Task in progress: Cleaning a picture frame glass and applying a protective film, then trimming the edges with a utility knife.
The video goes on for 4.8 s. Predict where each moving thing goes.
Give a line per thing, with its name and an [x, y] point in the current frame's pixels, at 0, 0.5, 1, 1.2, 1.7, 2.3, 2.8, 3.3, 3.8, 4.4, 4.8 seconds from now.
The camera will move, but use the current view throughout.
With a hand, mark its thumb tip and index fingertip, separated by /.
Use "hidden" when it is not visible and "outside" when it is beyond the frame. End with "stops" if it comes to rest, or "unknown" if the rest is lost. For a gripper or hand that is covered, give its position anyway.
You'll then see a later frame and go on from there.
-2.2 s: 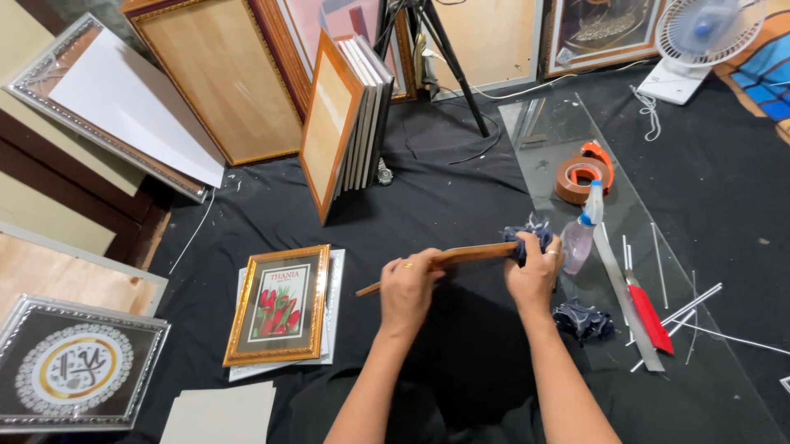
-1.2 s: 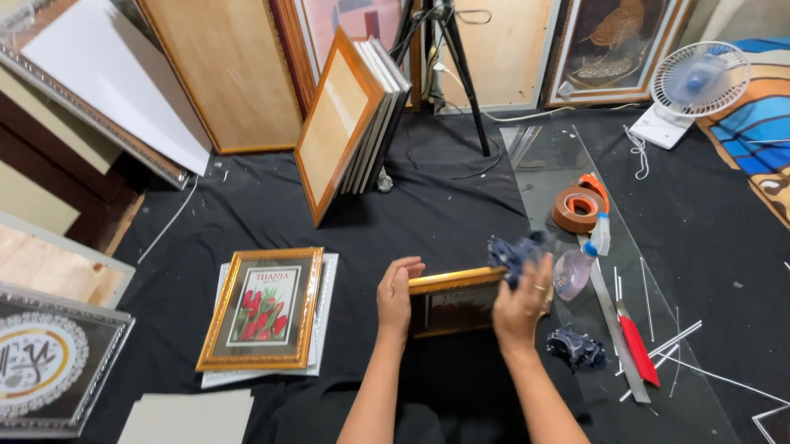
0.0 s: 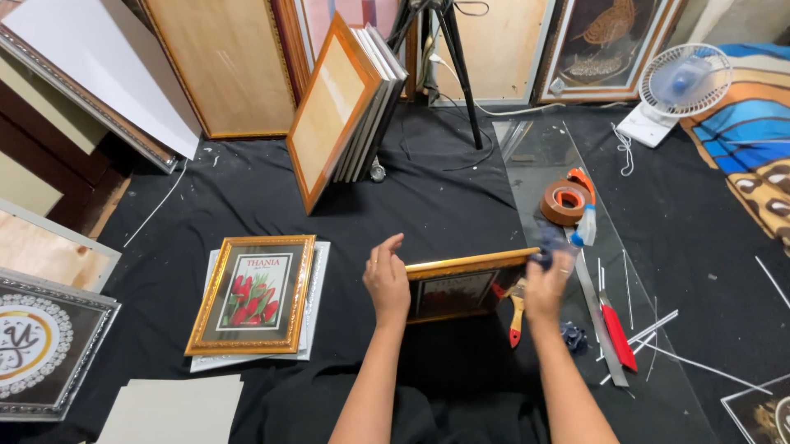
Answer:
gold picture frame with tulip print: [463, 286] [460, 281] [446, 278] [439, 296] [425, 300] [423, 301] [429, 301] [428, 302] [429, 288] [428, 299] [426, 299]
dark blue denim rag: [554, 249] [501, 296] [505, 255] [487, 266] [460, 264] [448, 257] [422, 262] [499, 315] [480, 332] [481, 313] [482, 298]
left hand: [395, 259]/[403, 236] [462, 266]/[455, 253] [378, 281]/[377, 273] [373, 302]/[375, 298] [353, 299]/[364, 294] [352, 287]/[349, 291] [349, 286]/[349, 292] [348, 285]/[347, 291] [372, 301]/[357, 296] [383, 310]/[364, 302] [381, 317]/[361, 307]
right hand: [532, 262]/[544, 250] [480, 299]/[499, 281] [501, 275]/[505, 251] [494, 286]/[485, 260] [458, 287]/[457, 260] [449, 281]/[433, 263] [420, 285]/[409, 270] [488, 320]/[504, 315] [493, 309]/[494, 310] [490, 317]/[496, 324] [485, 291]/[497, 281]

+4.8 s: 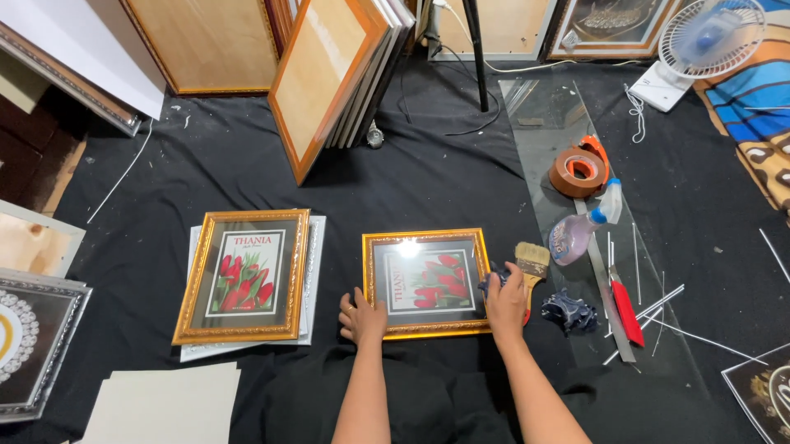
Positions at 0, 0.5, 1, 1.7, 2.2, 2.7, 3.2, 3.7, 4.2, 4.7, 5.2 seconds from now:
dark blue denim rag: [490, 284] [393, 297] [400, 281] [379, 245] [393, 282] [433, 284] [467, 278] [433, 233] [423, 296] [503, 302] [501, 313]
left hand: [379, 302]/[356, 290] [368, 294]/[347, 289] [365, 294]/[347, 286] [370, 294]/[345, 290] [368, 293]/[344, 287] [363, 292]/[344, 287] [364, 293]/[345, 289] [365, 292]/[345, 288] [357, 293]/[339, 285] [376, 315]/[355, 313] [377, 310]/[372, 328]
right hand: [494, 276]/[506, 265] [385, 336]/[378, 311] [398, 295]/[392, 279] [375, 270]/[369, 247] [393, 310]/[385, 292] [424, 312]/[422, 287] [461, 290]/[471, 275] [432, 257]/[430, 237] [428, 317]/[417, 299] [488, 312]/[502, 300] [506, 315]/[511, 306]

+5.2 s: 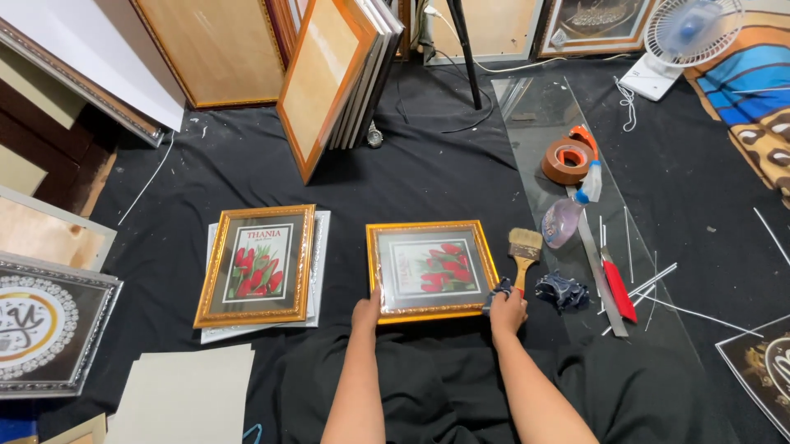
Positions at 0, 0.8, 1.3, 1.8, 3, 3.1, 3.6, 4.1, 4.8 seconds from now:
gold picture frame with tulip print: [432, 270] [443, 267] [443, 263] [439, 260] [420, 237] [419, 237] [427, 245] [433, 256] [445, 240]
dark blue denim rag: [499, 291] [436, 280] [407, 282] [430, 265] [390, 211] [394, 214] [392, 271] [418, 284] [421, 237]
left hand: [379, 286]/[376, 305] [375, 290]/[385, 295] [376, 291]/[391, 290] [378, 280]/[384, 283] [374, 264]/[390, 273] [374, 262]/[390, 274] [376, 268]/[387, 274] [377, 277]/[390, 278] [369, 286]/[376, 283]
right hand: [503, 292]/[508, 285] [444, 289]/[431, 276] [402, 316]/[396, 296] [424, 292]/[411, 276] [396, 235]/[388, 216] [404, 234]/[395, 216] [405, 292]/[393, 273] [426, 308]/[415, 278] [430, 265]/[416, 249]

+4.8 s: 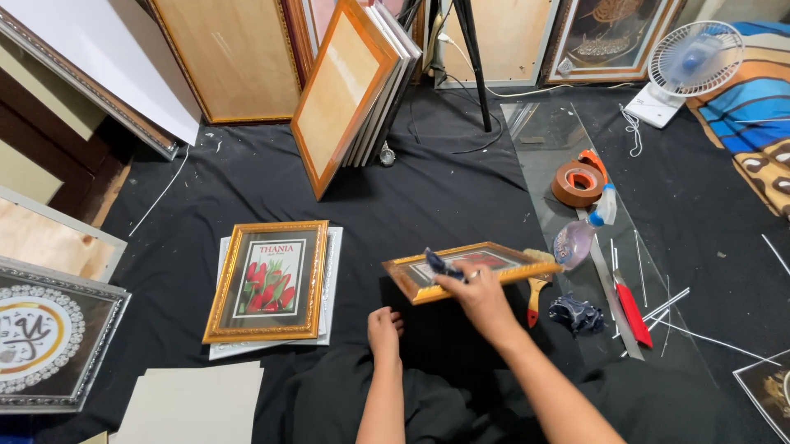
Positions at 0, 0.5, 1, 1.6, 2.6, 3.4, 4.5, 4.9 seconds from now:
gold picture frame with tulip print: [469, 268] [470, 280] [457, 292] [451, 286] [435, 278] stops
dark blue denim rag: [442, 264] [441, 240] [427, 256] [526, 282] [496, 285] [464, 263] [511, 255] [513, 258]
left hand: [384, 310]/[390, 308] [435, 304]/[424, 299] [409, 302]/[401, 293] [397, 305]/[386, 286] [379, 300]/[372, 290] [374, 295]/[356, 289] [386, 289]/[353, 287] [380, 289]/[350, 288]
right hand: [451, 291]/[438, 276] [462, 269]/[450, 255] [440, 288]/[430, 267] [522, 291]/[513, 272] [488, 289]/[497, 285] [455, 291]/[455, 277] [516, 267]/[522, 249] [528, 294]/[531, 288]

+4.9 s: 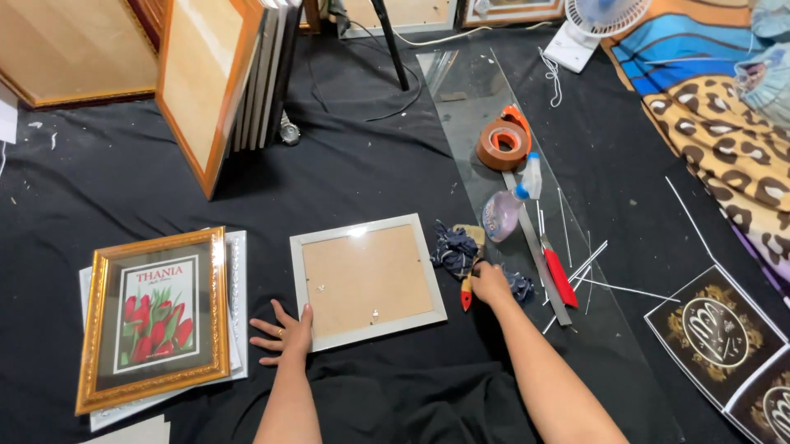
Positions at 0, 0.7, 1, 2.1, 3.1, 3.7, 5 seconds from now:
red utility knife: [558, 275] [554, 265] [524, 264] [429, 241] [423, 249] stops
right hand: [473, 278]/[476, 270] [545, 272]/[558, 266] [523, 273]/[531, 274] [430, 260]/[437, 236] [427, 266]/[427, 240] stops

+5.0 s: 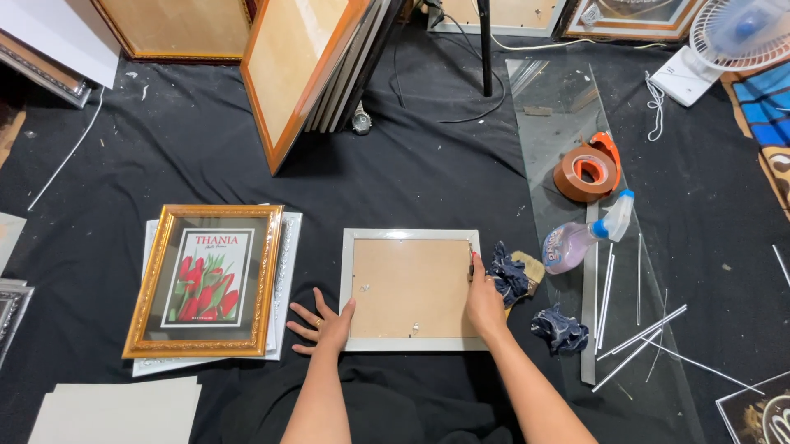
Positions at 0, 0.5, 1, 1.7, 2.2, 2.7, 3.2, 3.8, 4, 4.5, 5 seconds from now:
red utility knife: [472, 266] [473, 268] [476, 265] [471, 262] [471, 269] [471, 275] [474, 271] [471, 271] [472, 274] [474, 288] [482, 275]
left hand: [350, 296]/[313, 290] [348, 297]/[312, 291] [348, 298]/[312, 290] [348, 297]/[312, 290] [346, 297]/[311, 289] [348, 301]/[311, 292] [442, 360]/[443, 319] [445, 351]/[443, 314] unknown
right hand: [476, 288]/[477, 258] [480, 289]/[477, 263] [484, 288]/[483, 261] [478, 284]/[477, 259] [479, 291]/[478, 263] [477, 304]/[479, 271] [476, 293]/[482, 265] [473, 292]/[478, 267] [474, 295]/[479, 269] [473, 309]/[482, 284] [488, 310]/[491, 274]

